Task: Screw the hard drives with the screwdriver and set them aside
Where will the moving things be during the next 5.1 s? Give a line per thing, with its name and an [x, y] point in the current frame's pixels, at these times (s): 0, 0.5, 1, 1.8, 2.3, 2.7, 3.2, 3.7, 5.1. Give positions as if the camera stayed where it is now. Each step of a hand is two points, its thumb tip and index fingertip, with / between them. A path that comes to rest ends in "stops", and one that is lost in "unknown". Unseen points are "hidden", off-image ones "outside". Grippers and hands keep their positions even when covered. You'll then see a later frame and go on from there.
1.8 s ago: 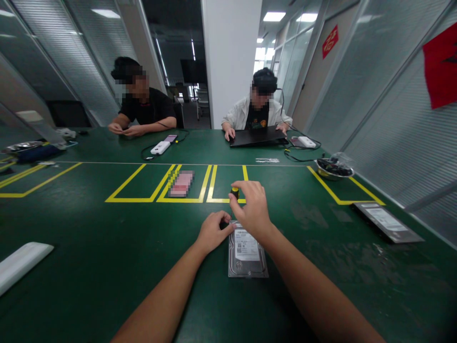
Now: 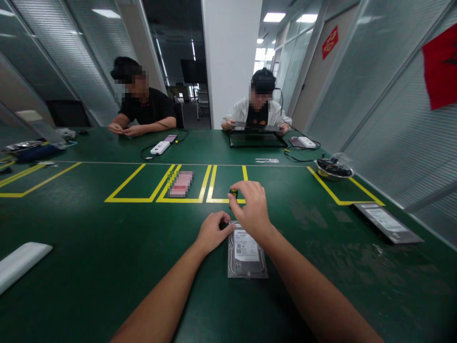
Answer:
left hand: [234, 225]/[229, 223] [234, 225]/[230, 222] [234, 225]/[229, 223] [235, 225]/[231, 221] [234, 225]/[230, 222] [234, 225]/[230, 222] [234, 225]/[230, 222] [234, 225]/[231, 221] [221, 226]/[229, 223]

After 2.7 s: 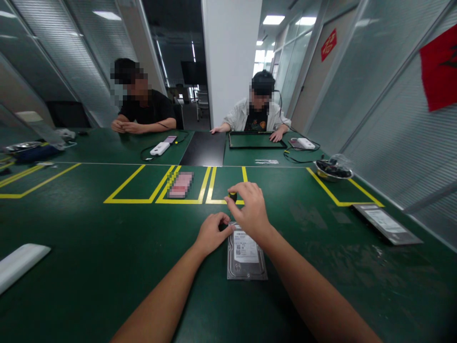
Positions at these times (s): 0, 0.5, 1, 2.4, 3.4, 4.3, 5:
left hand: [233, 226]/[230, 223] [233, 226]/[230, 223] [233, 226]/[230, 222] [220, 227]/[228, 224] [224, 225]/[228, 225] stops

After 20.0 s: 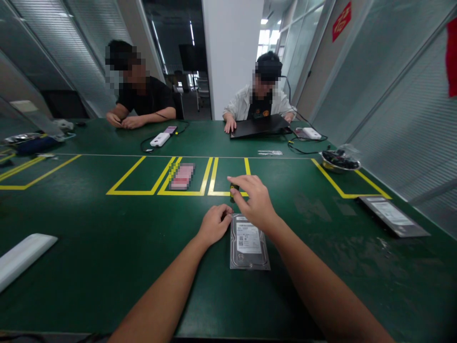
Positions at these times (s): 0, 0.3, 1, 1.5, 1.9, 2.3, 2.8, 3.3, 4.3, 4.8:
black and yellow screwdriver: [233, 192] [232, 193] [234, 192] [232, 191] [233, 176] [314, 176] [321, 233] stops
right hand: [234, 190]/[226, 181] [234, 190]/[227, 180] [227, 193]/[234, 190] [222, 187]/[235, 188] [227, 171]/[240, 173] [314, 175]/[332, 172] [328, 245]/[333, 243] [383, 248]/[381, 246] [395, 246]/[392, 251] [382, 221]/[388, 234]

